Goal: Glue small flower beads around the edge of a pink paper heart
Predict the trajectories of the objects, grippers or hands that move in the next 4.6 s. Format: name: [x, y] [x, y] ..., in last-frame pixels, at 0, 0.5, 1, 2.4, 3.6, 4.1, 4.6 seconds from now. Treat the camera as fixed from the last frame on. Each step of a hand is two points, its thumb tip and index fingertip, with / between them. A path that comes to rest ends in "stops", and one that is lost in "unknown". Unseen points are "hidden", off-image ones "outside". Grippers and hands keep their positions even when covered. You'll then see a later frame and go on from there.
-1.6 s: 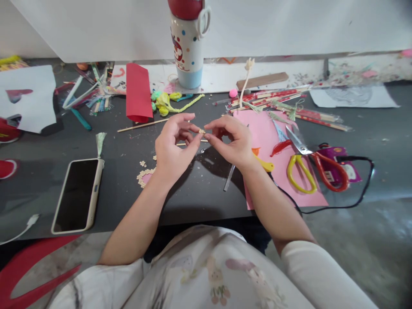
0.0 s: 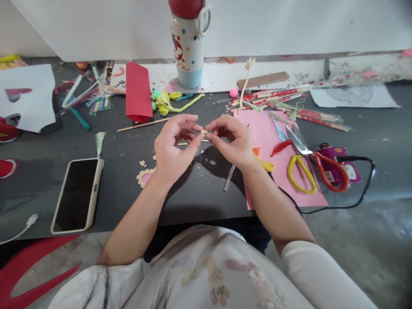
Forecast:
left hand: [210, 138]/[198, 119] [209, 137]/[197, 120] [207, 137]/[196, 119] [207, 137]/[197, 120] [204, 134]/[197, 119] stops

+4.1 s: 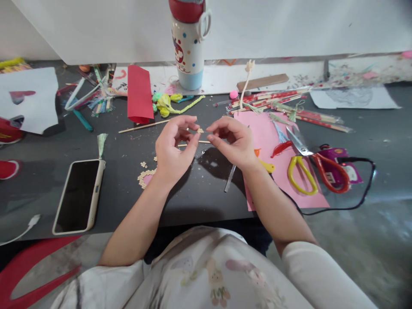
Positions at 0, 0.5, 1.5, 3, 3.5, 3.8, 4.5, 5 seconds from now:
left hand: [205, 136]/[197, 120] [204, 134]/[196, 120] [197, 138]/[193, 124] [199, 138]/[195, 124] unknown
right hand: [207, 137]/[207, 133] [209, 136]/[212, 127] [217, 123]/[220, 126] [219, 118]/[214, 122] [214, 121]/[217, 125] [214, 120]/[214, 130] [204, 135]/[206, 138] [207, 131]/[208, 134]

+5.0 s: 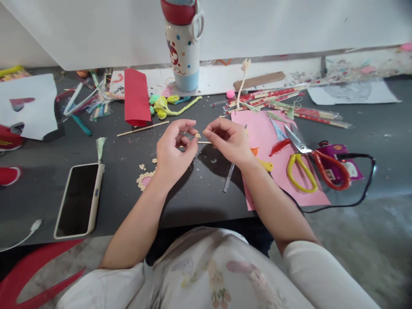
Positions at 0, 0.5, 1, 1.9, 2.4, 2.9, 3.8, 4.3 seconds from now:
left hand: [197, 140]/[196, 125] [201, 140]/[197, 125] [206, 141]/[200, 125] [206, 142]/[198, 125] [203, 142]/[199, 125] [205, 139]/[197, 123] stops
right hand: [203, 132]/[205, 135] [202, 136]/[205, 139] [218, 116]/[218, 127] [203, 138]/[205, 139] [212, 125]/[214, 131] [214, 118]/[222, 137] [203, 141]/[202, 137] [205, 138]/[203, 135]

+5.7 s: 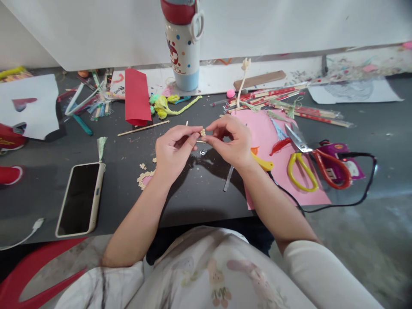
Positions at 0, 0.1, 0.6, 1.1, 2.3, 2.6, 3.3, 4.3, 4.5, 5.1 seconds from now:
small cream flower bead piece: [203, 132] [203, 132] [203, 133] [202, 134] [200, 139] [200, 138] [186, 125] [147, 112] [143, 111] hidden
yellow hot glue gun: [260, 161] [260, 161] [260, 161] [260, 161] [260, 161] [260, 161] [260, 161] [260, 161] [260, 161] [242, 153]
left hand: [203, 134]/[203, 129] [203, 134]/[204, 128] [202, 133]/[202, 129] [201, 133]/[201, 131] [202, 139]/[199, 143] [202, 139]/[198, 143] [189, 126]/[183, 133] [150, 109]/[145, 122] [146, 105]/[142, 121] [211, 149]/[206, 153]
right hand: [201, 136]/[205, 132] [201, 136]/[204, 130] [200, 138]/[204, 132] [200, 138]/[203, 133] [198, 142]/[200, 139] [197, 143]/[199, 139] [246, 100]/[238, 127] [230, 121]/[236, 136] [241, 134]/[248, 144] [246, 162]/[255, 151]

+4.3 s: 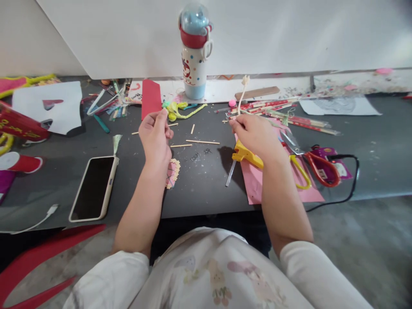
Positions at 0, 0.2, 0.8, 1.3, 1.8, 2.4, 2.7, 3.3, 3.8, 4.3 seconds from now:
small cream flower bead piece: [166, 111] [163, 110] hidden hidden hidden [208, 140] [203, 133] [202, 128] stops
yellow hot glue gun: [245, 154] [245, 154] [243, 151] [241, 149] [273, 132] [256, 129] [240, 128] stops
left hand: [169, 108]/[163, 118] [167, 104]/[160, 118] [216, 146]/[211, 150] [216, 151]/[212, 153] [213, 148]/[210, 151] [208, 139]/[204, 144] [204, 133]/[201, 137] [205, 129]/[202, 133] stops
right hand: [232, 122]/[237, 135] [242, 134]/[248, 143] [246, 161]/[254, 152] [247, 157]/[251, 153] [274, 138]/[269, 144] [249, 136]/[245, 142] [233, 136]/[233, 145] [238, 139]/[234, 149] stops

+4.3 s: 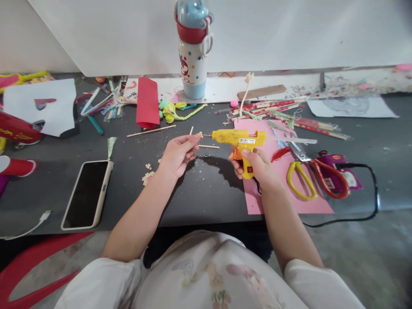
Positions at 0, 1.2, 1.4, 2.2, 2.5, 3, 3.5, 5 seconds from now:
yellow hot glue gun: [243, 142] [243, 142] [243, 142] [243, 142] [244, 143] [254, 141] [253, 152] [242, 158]
right hand: [240, 149]/[234, 160] [239, 149]/[235, 161] [238, 149]/[235, 161] [239, 150]/[235, 163] [239, 149]/[235, 162] [248, 145]/[239, 151] [254, 160]/[262, 154] [215, 104]/[215, 105]

